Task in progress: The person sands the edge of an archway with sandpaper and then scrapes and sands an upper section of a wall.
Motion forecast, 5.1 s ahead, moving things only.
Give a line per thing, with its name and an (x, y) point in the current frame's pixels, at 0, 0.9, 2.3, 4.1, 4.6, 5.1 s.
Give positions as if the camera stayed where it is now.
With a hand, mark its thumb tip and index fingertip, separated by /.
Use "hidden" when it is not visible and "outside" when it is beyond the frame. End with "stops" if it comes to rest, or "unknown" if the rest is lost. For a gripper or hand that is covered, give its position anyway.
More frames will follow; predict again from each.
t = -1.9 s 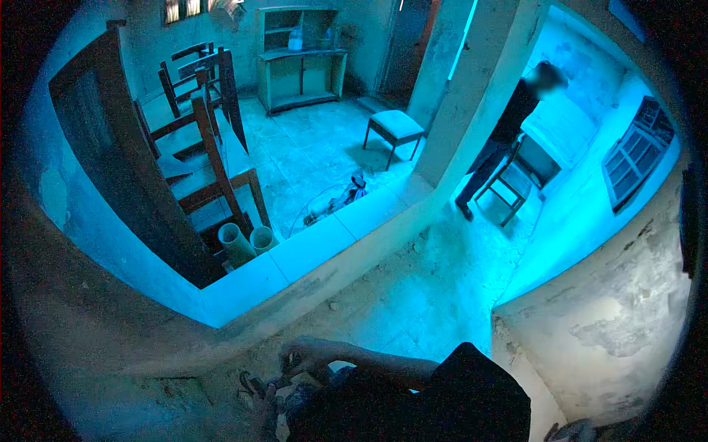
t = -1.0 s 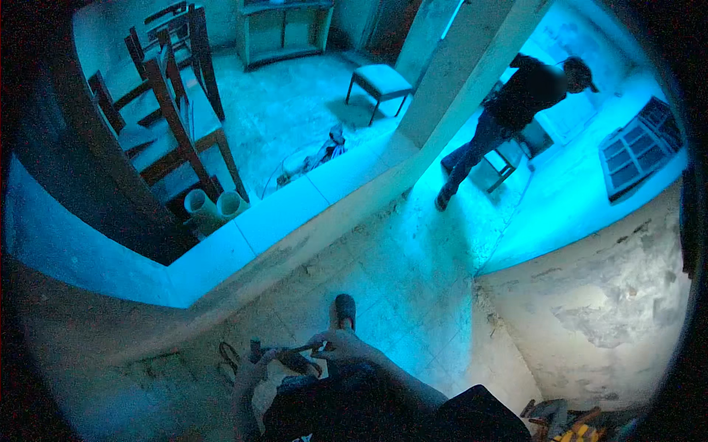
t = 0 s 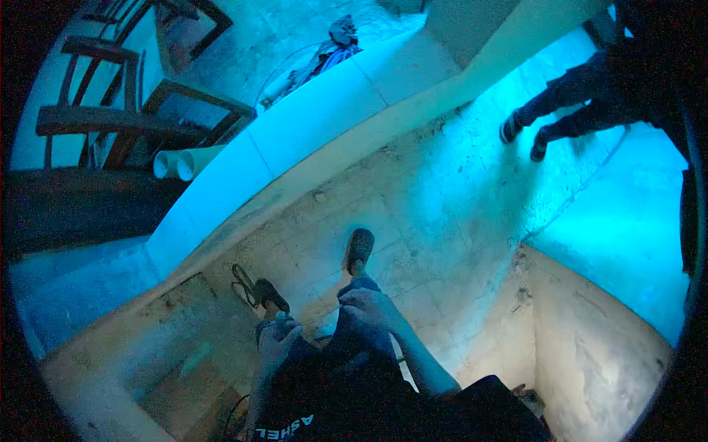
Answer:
hand scraper with dark handle: (281, 325) (243, 280) (338, 248) (322, 246) (275, 285) (246, 274)
left hand: (294, 326)/(292, 324) (261, 275)/(265, 274) (360, 241)/(354, 246) (335, 248)/(326, 245) (289, 289)/(289, 282) (254, 281)/(264, 277)
right hand: (349, 308)/(346, 297) (515, 172)/(515, 171) (477, 195)/(476, 200) (511, 101)/(505, 98) (490, 183)/(493, 162) unknown

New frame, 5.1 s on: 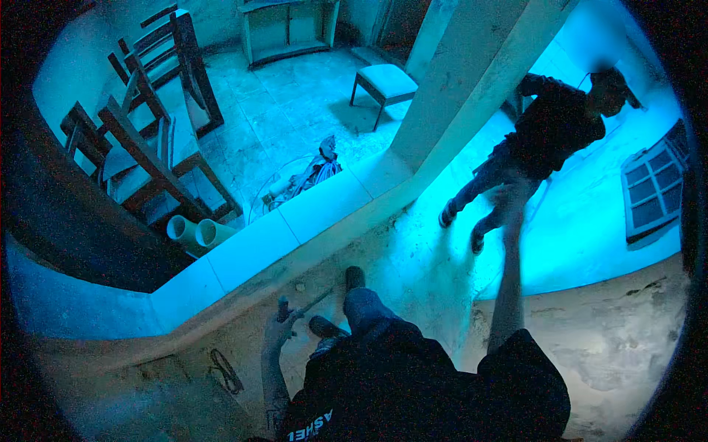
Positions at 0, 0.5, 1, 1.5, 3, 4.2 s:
hand scraper with dark handle: (285, 311) (241, 320) (209, 310) (216, 361) (187, 379) outside
piece of sandpaper: hidden (261, 286) (231, 301) (232, 366) (181, 373) outside
left hand: (298, 310)/(298, 315) (247, 313)/(260, 313) (213, 306)/(225, 306) (226, 364)/(232, 367) (209, 384)/(221, 384) outside

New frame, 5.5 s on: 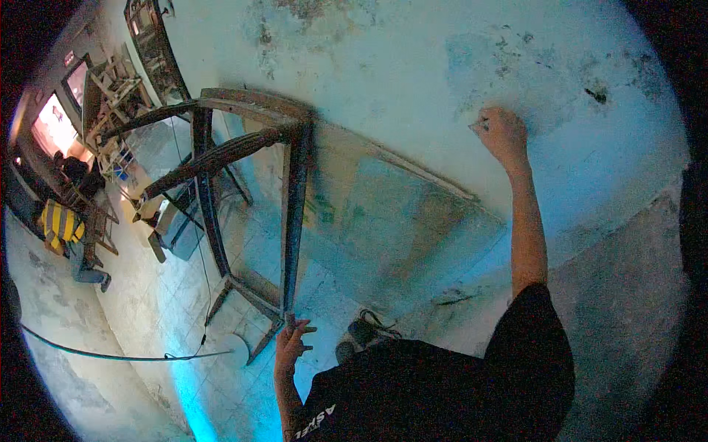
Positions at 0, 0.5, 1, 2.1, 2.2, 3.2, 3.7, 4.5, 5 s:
hand scraper with dark handle: (291, 325) (290, 326) (289, 337) (309, 346) (310, 339) (337, 305) (341, 302) (355, 293) (358, 294)
piece of sandpaper: (479, 126) (520, 108) (378, 253) (328, 335) (329, 332) (480, 77) (469, 81) (476, 78) (472, 74)
left hand: (302, 327)/(306, 325) (297, 328)/(300, 321) (297, 338)/(297, 335) (319, 345)/(317, 344) (318, 340)/(316, 338) (345, 303)/(344, 300) (353, 301)/(351, 294) (360, 298)/(356, 287) (364, 298)/(362, 287)
right hand: (483, 122)/(490, 116) (510, 117)/(511, 103) (379, 252)/(377, 247) (322, 316)/(314, 323) (325, 315)/(315, 319) (466, 72)/(470, 67) (462, 77)/(462, 71) (468, 72)/(469, 62) (462, 68)/(462, 59)

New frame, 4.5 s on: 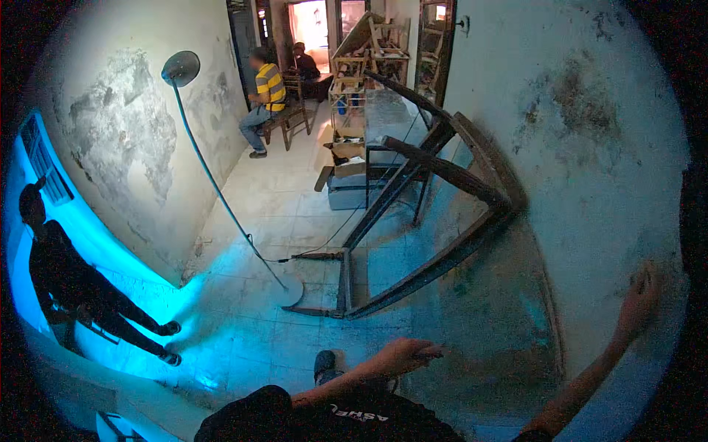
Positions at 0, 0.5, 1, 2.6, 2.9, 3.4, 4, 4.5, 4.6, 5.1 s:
hand scraper with dark handle: (431, 351) (433, 354) (429, 354) (366, 327) (355, 326) (370, 325) (368, 332) (378, 332) (384, 335) (390, 345)
piece of sandpaper: (644, 278) (644, 273) (593, 298) (400, 325) (387, 324) (400, 325) (395, 333) (400, 344) (404, 348) (408, 358)
left hand: (431, 357)/(436, 349) (433, 360)/(440, 353) (431, 359)/(436, 353) (383, 346)/(373, 312) (369, 343)/(360, 311) (379, 342)/(371, 312) (384, 344)/(371, 316) (391, 344)/(377, 316) (395, 346)/(380, 321) (401, 355)/(390, 332)
right hand: (643, 269)/(648, 261) (642, 263)/(646, 255) (605, 297)/(606, 290) (401, 310)/(395, 305) (388, 308)/(382, 306) (400, 312)/(390, 307) (393, 315)/(389, 320) (403, 319)/(390, 322) (404, 324)/(389, 327) (395, 349)/(390, 336)

